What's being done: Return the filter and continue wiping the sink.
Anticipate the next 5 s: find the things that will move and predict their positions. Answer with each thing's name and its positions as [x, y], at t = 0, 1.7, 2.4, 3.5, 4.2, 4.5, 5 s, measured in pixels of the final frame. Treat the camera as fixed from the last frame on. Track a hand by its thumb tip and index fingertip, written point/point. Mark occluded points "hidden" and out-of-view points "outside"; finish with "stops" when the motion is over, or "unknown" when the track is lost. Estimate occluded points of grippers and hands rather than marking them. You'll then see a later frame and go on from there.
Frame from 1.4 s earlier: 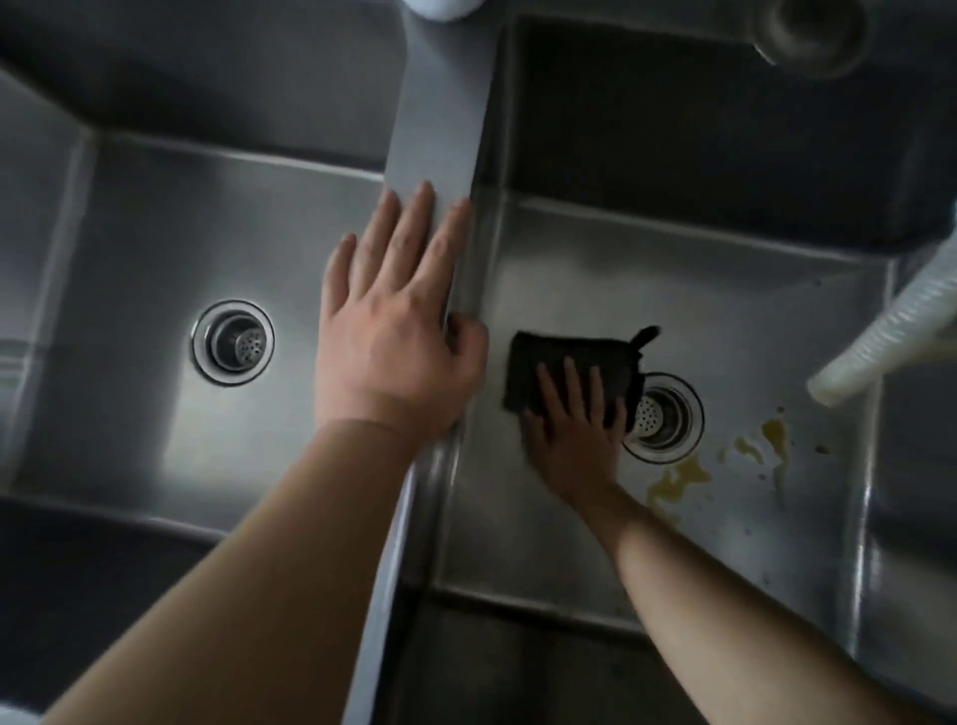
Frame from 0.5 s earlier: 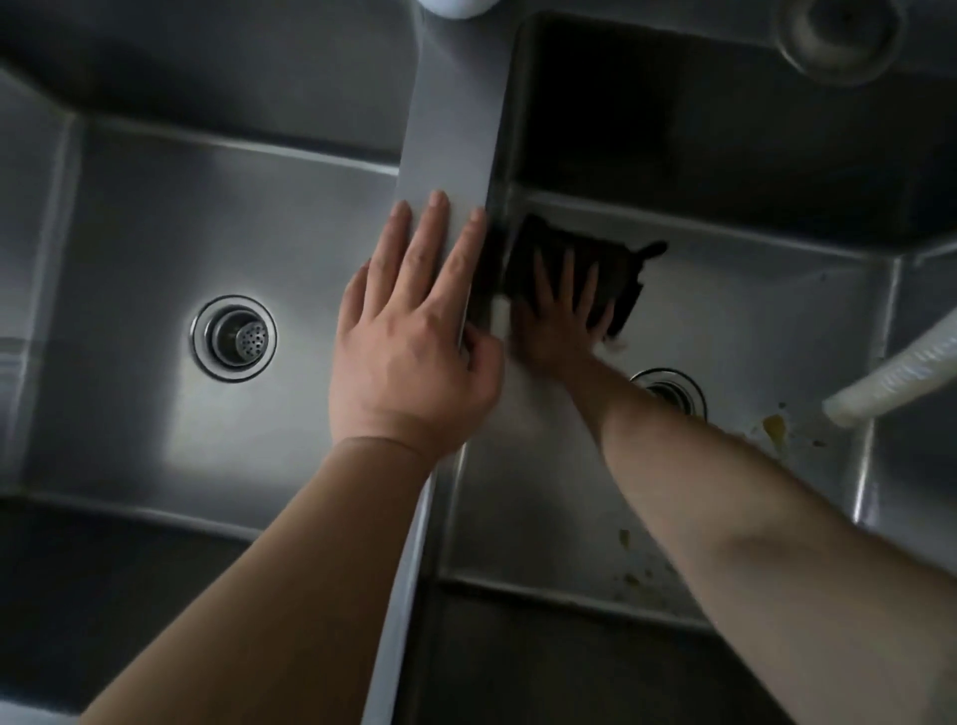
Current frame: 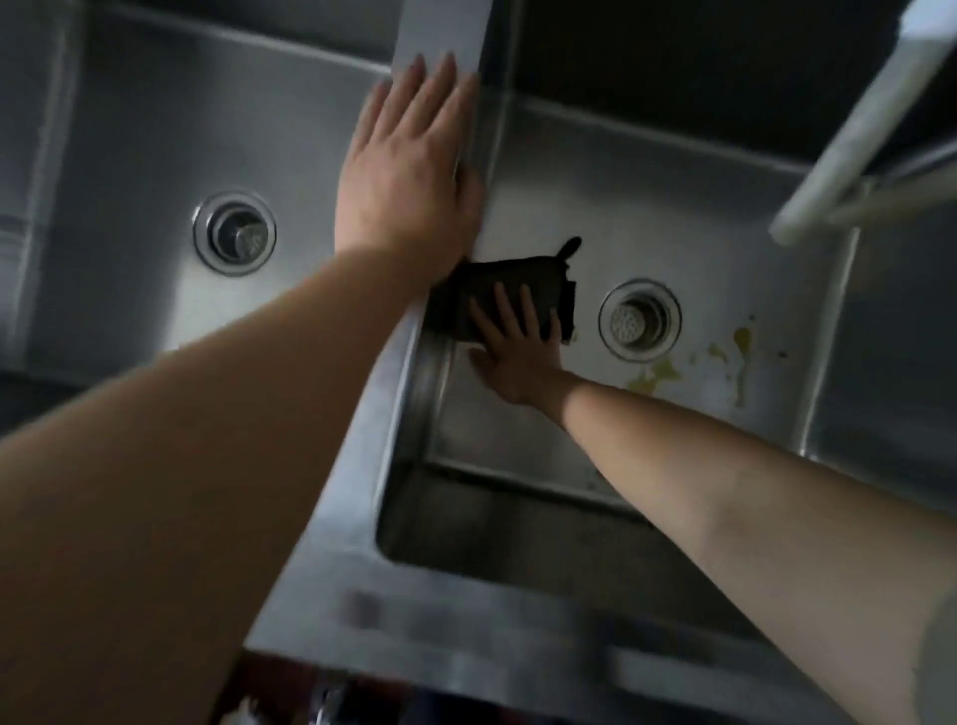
dark gray cleaning rag: [508, 294] [691, 389] [692, 450] [721, 470] [773, 315] [736, 263] [762, 370]
left hand: [472, 160]/[467, 72] [545, 559]/[537, 528] [552, 571]/[534, 545] [721, 510]/[730, 458] [774, 347]/[783, 298] [745, 293]/[736, 242] [737, 399]/[775, 372]
right hand: [471, 355]/[474, 307] [616, 383]/[681, 378] [676, 503]/[662, 451] outside outside outside outside

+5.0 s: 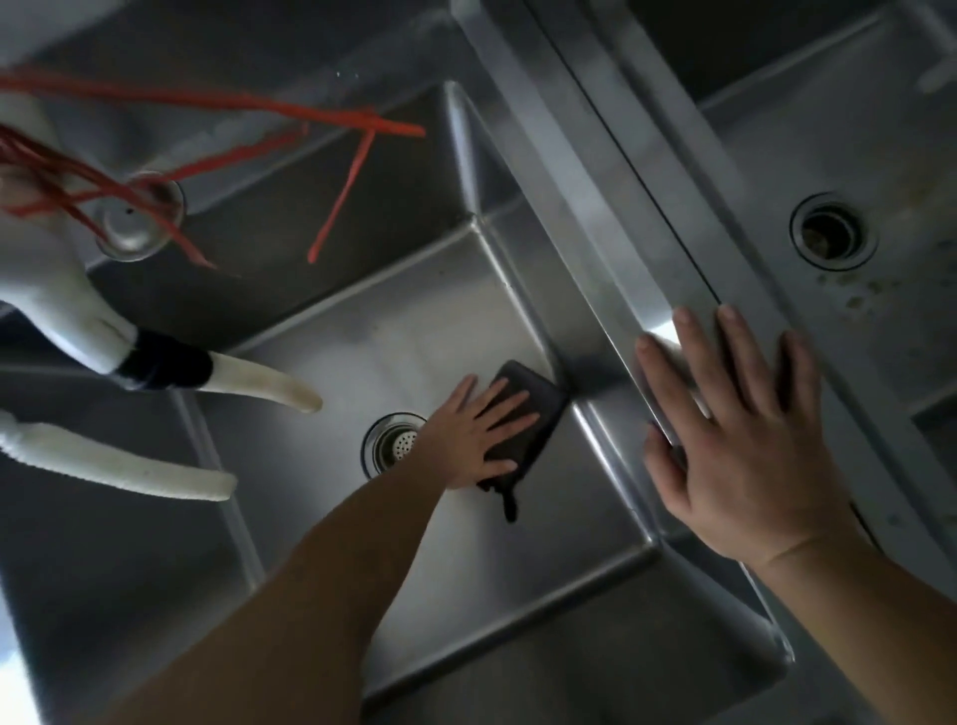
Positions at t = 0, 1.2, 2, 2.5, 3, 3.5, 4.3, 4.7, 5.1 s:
dark gray cleaning rag: [516, 420] [395, 428] [398, 442] outside outside outside outside outside outside
left hand: [513, 461]/[530, 411] [457, 463]/[402, 439] [368, 449]/[359, 433] outside outside outside outside outside outside
right hand: [659, 417]/[658, 335] [656, 425]/[657, 335] [656, 428]/[658, 343] outside outside outside outside outside outside

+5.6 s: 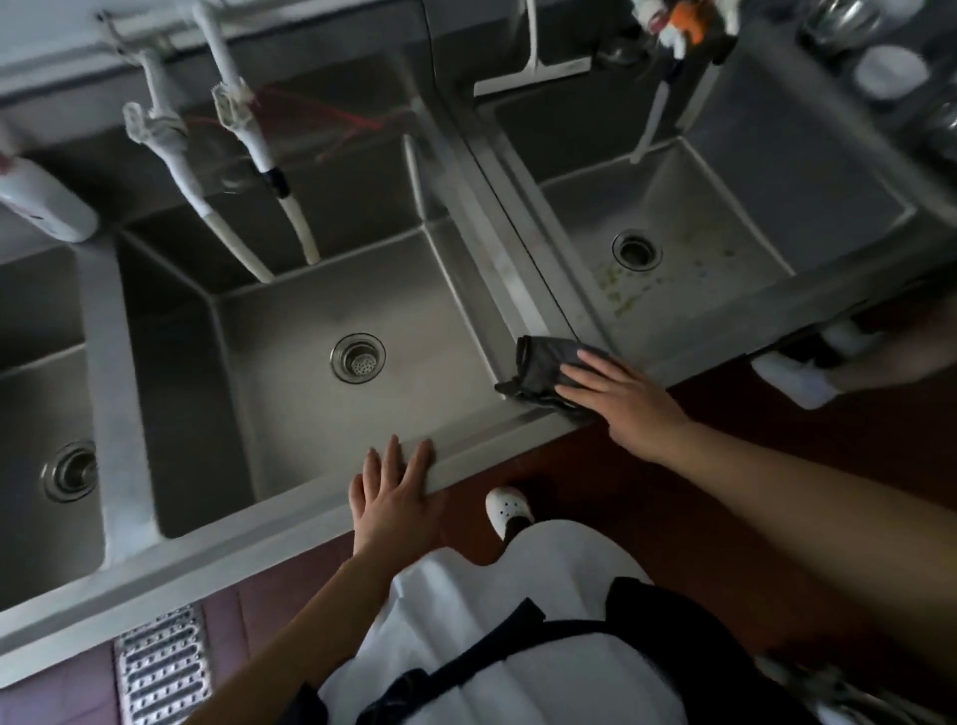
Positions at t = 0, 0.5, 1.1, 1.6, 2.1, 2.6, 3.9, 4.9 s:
dark gray cleaning rag: [552, 372] [500, 250] [550, 329] [516, 420] [575, 427] [748, 356] [620, 223] [587, 297]
left hand: [444, 489]/[422, 436] [441, 506]/[427, 437] [453, 497]/[431, 442] [499, 457]/[491, 355] [526, 415]/[531, 409] [685, 376]/[705, 326] [532, 199]/[499, 175] [529, 200]/[503, 181]
right hand: [613, 415]/[556, 378] [522, 305]/[497, 264] [564, 396]/[544, 354] [562, 421]/[537, 399] [627, 405]/[610, 382] [794, 332]/[792, 316] [621, 210]/[596, 201] [599, 330]/[570, 322]

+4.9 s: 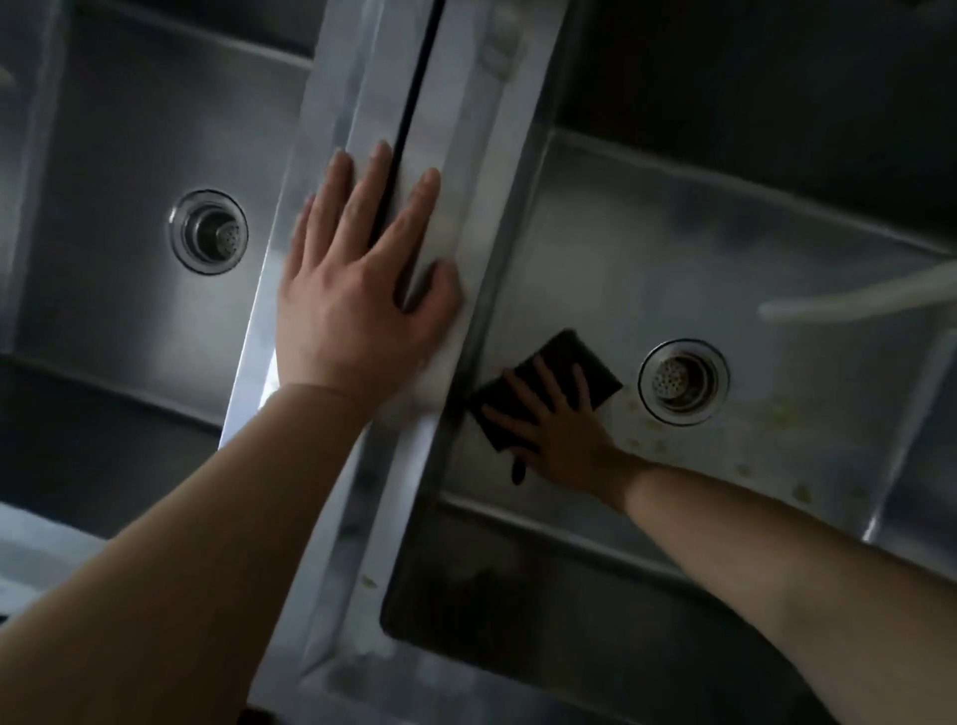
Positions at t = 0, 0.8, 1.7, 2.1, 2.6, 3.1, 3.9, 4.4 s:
dark gray cleaning rag: [544, 392] [570, 279] [662, 513] [525, 453] [634, 358] [641, 457] [630, 291] [753, 404]
left hand: [441, 259]/[423, 174] [444, 261]/[434, 199] [539, 625]/[509, 553] [534, 630]/[518, 587] [535, 628]/[516, 618] [567, 574]/[562, 505] [652, 323]/[624, 269] [776, 446]/[783, 396]
right hand: [510, 448]/[489, 406] [512, 310]/[523, 260] [648, 565]/[613, 537] [507, 516]/[473, 487] [585, 392]/[586, 343] [591, 488]/[589, 443] [848, 485]/[859, 425] outside

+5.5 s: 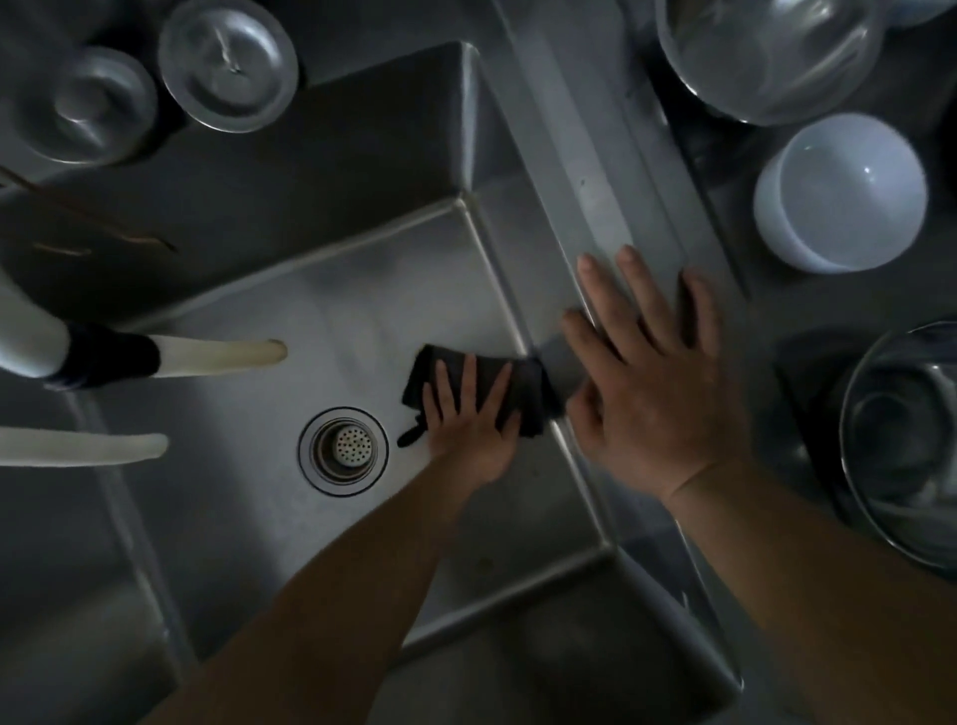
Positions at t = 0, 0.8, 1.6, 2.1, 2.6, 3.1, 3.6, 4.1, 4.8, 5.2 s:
dark gray cleaning rag: [478, 392] [495, 414] [301, 618] [494, 494] [360, 543] [214, 469] [261, 525] [266, 635] [549, 495] [471, 397]
left hand: [513, 404]/[499, 358] [541, 448]/[529, 399] [303, 675]/[336, 617] [514, 544]/[529, 498] [395, 575]/[397, 519] [265, 449]/[212, 442] [313, 521]/[275, 487] [267, 601]/[245, 612] [560, 554]/[585, 513] [491, 432]/[508, 393]
right hand: [582, 384]/[577, 318] [577, 412]/[568, 353] outside outside/[510, 669] outside/[503, 662] outside/[510, 663] outside/[517, 668] outside/[521, 659] outside/[525, 656] [442, 648]/[470, 567]

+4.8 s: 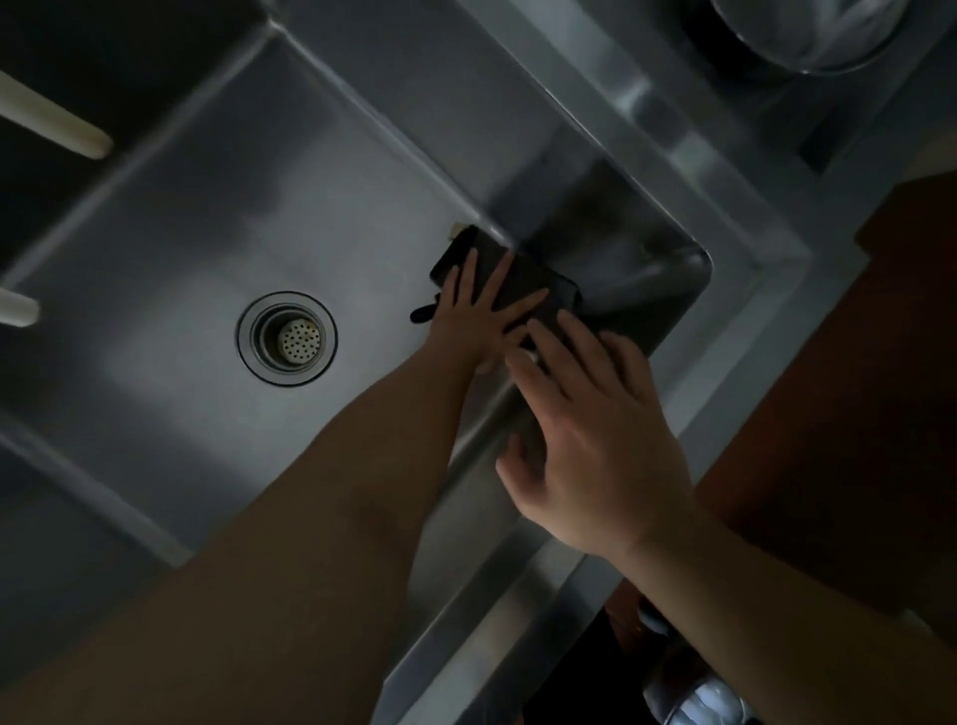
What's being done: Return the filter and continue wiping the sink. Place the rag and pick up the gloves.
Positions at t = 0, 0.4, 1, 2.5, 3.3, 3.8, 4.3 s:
dark gray cleaning rag: [502, 284] [384, 223] [178, 253] [274, 463] [240, 562] outside outside
left hand: [536, 330]/[542, 284] [421, 250]/[417, 203] [237, 260]/[194, 223] [313, 457]/[256, 441] [212, 595]/[202, 560] unknown
right hand: [509, 437]/[519, 363] [446, 408]/[447, 349] [359, 356]/[332, 261] [371, 363]/[342, 276] [350, 554]/[337, 422] unknown

